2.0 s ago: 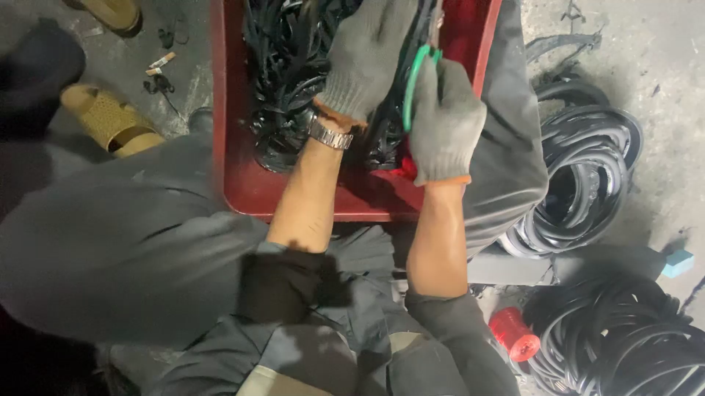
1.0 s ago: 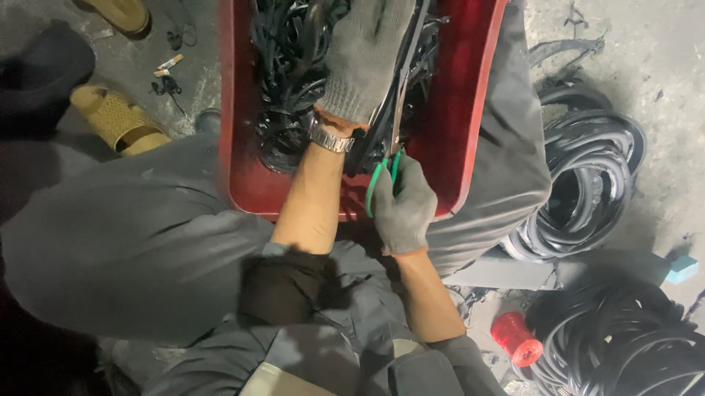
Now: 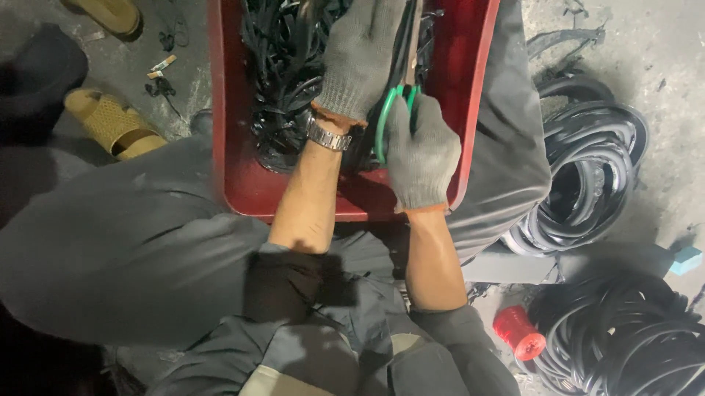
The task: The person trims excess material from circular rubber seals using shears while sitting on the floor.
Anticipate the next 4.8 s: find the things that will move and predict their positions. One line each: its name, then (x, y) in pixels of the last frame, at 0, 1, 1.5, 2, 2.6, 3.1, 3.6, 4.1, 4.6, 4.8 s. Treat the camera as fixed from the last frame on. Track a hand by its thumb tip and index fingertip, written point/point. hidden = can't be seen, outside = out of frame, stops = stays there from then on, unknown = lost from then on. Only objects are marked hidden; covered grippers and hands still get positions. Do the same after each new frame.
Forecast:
green-handled shears: (409, 84) (391, 137) (398, 103) (441, 32) (436, 145) (439, 153) (402, 140) (405, 121) (416, 87) (421, 69)
black rubber ring seal: (398, 64) (401, 72) (396, 64) (404, 79) (453, 82) (451, 84) (401, 64) (406, 62) stops
left hand: (394, 5)/outside (404, 22)/outside (397, 18)/outside (411, 28)/outside (469, 13)/outside (474, 28)/(447, 9) (401, 3)/outside (410, 8)/outside (405, 9)/outside (406, 11)/outside
right hand: (398, 101)/(405, 103) (380, 155)/(391, 144) (386, 119)/(396, 111) (443, 45)/(434, 63) (438, 155)/(417, 149) (429, 172)/(420, 161) (394, 159)/(407, 144) (389, 140)/(405, 128) (403, 104)/(409, 109) (412, 88)/(417, 99)

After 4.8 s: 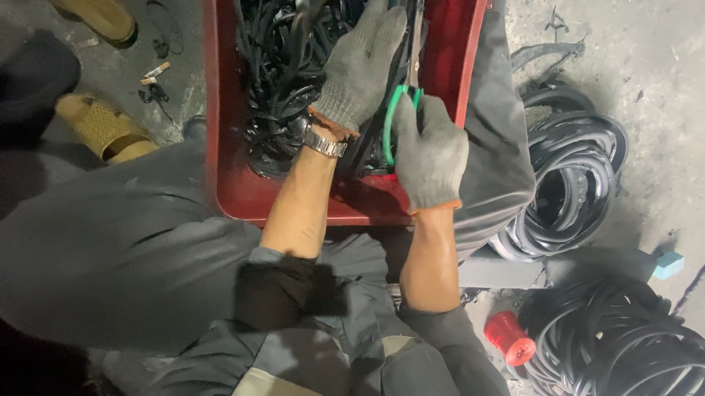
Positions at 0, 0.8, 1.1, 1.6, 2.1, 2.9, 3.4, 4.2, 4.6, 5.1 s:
green-handled shears: (412, 81) (444, 92) (434, 125) (458, 156) (405, 150) (406, 121) (431, 70) (408, 150) (395, 150) (398, 141)
black rubber ring seal: (397, 72) (388, 69) (399, 85) (492, 91) (415, 77) (406, 79) (403, 90) (408, 86) (405, 80) (406, 77)
left hand: (397, 28)/outside (376, 14)/outside (412, 8)/outside (479, 76)/(491, 53) (417, 29)/outside (415, 52)/(413, 13) (412, 36)/(417, 13) (413, 55)/(424, 16) (409, 31)/(415, 13) (407, 38)/(408, 11)
right hand: (403, 99)/(409, 110) (460, 105)/(435, 108) (442, 139)/(413, 144) (457, 179)/(433, 164) (398, 170)/(409, 155) (392, 137)/(404, 135) (422, 88)/(428, 100) (402, 172)/(396, 171) (382, 168)/(396, 159) (384, 160)/(398, 151)

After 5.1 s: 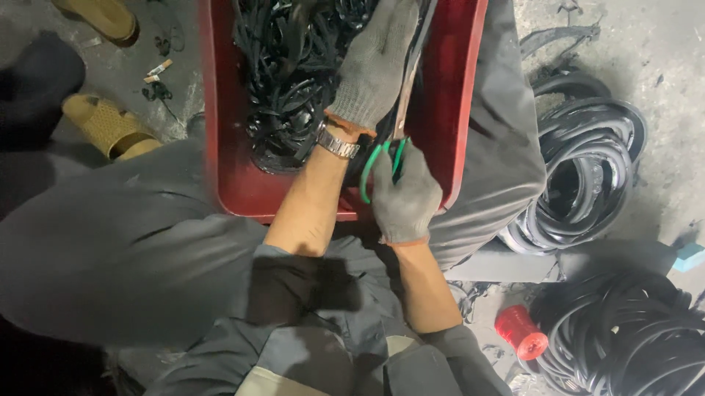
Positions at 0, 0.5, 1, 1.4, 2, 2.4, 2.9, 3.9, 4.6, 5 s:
green-handled shears: (398, 133) (412, 92) (451, 80) (438, 96) (513, 52) (664, 38) outside (573, 97) (537, 114) (441, 166)
black rubber ring seal: (405, 66) (408, 59) (403, 65) (405, 38) (459, 18) outside outside (458, 123) (407, 122) (402, 60)
left hand: (405, 24)/outside (402, 19)/outside (405, 7)/outside outside unknown
right hand: (383, 153)/(398, 144) (400, 110)/(409, 116) (449, 96)/(428, 105) (408, 113)/(411, 119) (493, 50)/(484, 32) outside outside (583, 101)/(548, 103) (507, 120)/(505, 112) (434, 199)/(445, 180)

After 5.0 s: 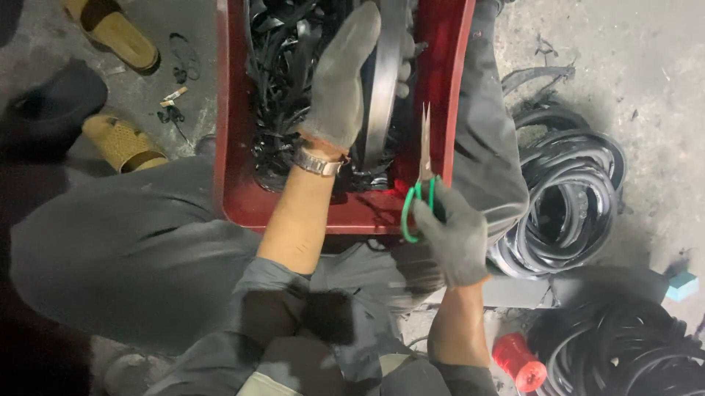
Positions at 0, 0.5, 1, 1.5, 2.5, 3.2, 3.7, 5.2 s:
green-handled shears: (425, 174) (401, 176) (392, 177) (395, 174) (385, 165) (388, 155) (390, 142) (417, 72)
black rubber ring seal: (384, 77) (381, 85) (382, 87) (380, 93) (371, 95) (371, 98) (376, 98) (388, 101)
left hand: (367, 17)/(395, 13) (364, 47)/(399, 41) (361, 22)/(407, 38) (367, 31)/(398, 63) (355, 37)/(386, 69) (359, 40)/(384, 66) (357, 54)/(388, 71) (377, 55)/(398, 60)
right hand: (419, 202)/(430, 187) (390, 204)/(405, 184) (383, 205)/(400, 189) (386, 203)/(402, 184) (375, 190)/(389, 176) (375, 180)/(390, 173) (375, 168)/(389, 159) (409, 101)/(424, 112)

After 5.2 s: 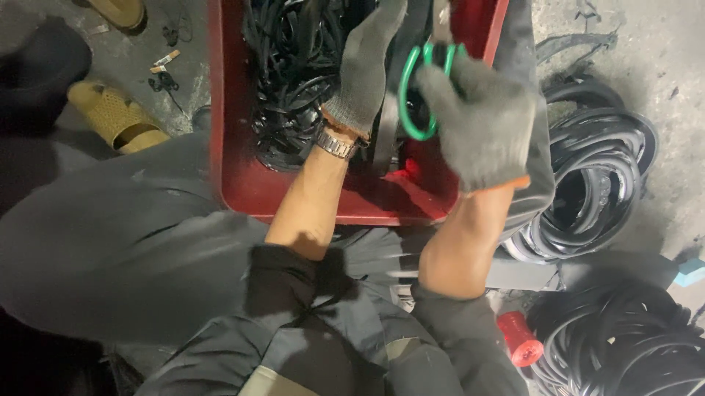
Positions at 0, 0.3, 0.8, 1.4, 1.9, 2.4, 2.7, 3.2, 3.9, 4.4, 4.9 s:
green-handled shears: (441, 33) (497, 12) (432, 152) (419, 155) (406, 151) (406, 151) (404, 146) (406, 135) (413, 108) (421, 91) (449, 51)
black rubber ring seal: (400, 66) (412, 71) (427, 62) (416, 59) (397, 59) (398, 62) (397, 61) (394, 60) (399, 57) (403, 56) (419, 57)
left hand: (389, 7)/(413, 14) (399, 5)/(432, 42) outside/(444, 43) outside/(451, 17) outside/(418, 14) outside/(425, 9) outside/(419, 15) outside/(421, 12) (383, 8)/(409, 17) (390, 7)/(414, 10) (413, 6)/(435, 7)
right hand: (429, 71)/(445, 83) (494, 38)/(475, 51) (420, 174)/(416, 162) (407, 185)/(421, 164) (393, 178)/(412, 161) (393, 178)/(411, 159) (390, 173)/(408, 154) (391, 163)/(408, 146) (396, 142)/(413, 129) (404, 125)/(414, 115) (431, 93)/(444, 90)

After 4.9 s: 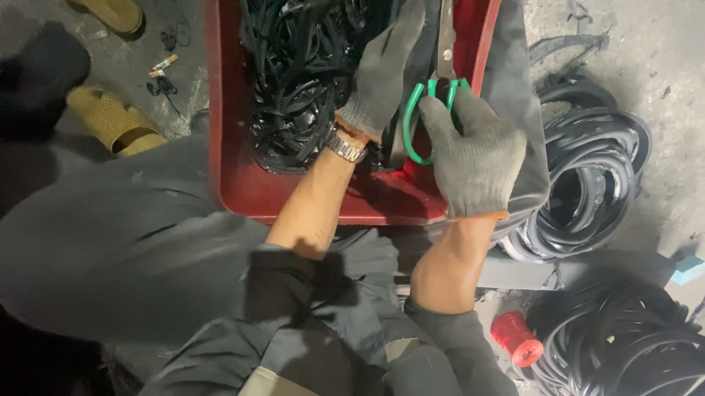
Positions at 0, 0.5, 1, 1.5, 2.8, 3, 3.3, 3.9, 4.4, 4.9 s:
green-handled shears: (446, 62) (403, 153) (408, 161) (408, 150) (438, 90) (448, 71) (488, 27) (436, 137) (433, 148) (403, 145)
black rubber ring seal: (418, 66) (393, 66) (402, 74) (401, 72) (415, 70) (420, 70) (422, 77) (419, 67) (420, 54) (397, 58)
left hand: (411, 17)/(433, 17) outside/(420, 13) (394, 9)/(429, 30) (392, 13)/(423, 23) (406, 20)/(436, 31) (409, 31)/(423, 7) (413, 37)/(435, 54) outside (416, 5)/outside outside/(415, 14)
right hand: (429, 103)/(442, 99) (393, 178)/(414, 159) (396, 184)/(413, 169) (393, 175)/(411, 162) (423, 118)/(437, 114) (434, 104)/(450, 109) (479, 49)/(483, 57) (423, 163)/(422, 148) (426, 174)/(427, 158) (388, 173)/(412, 153)

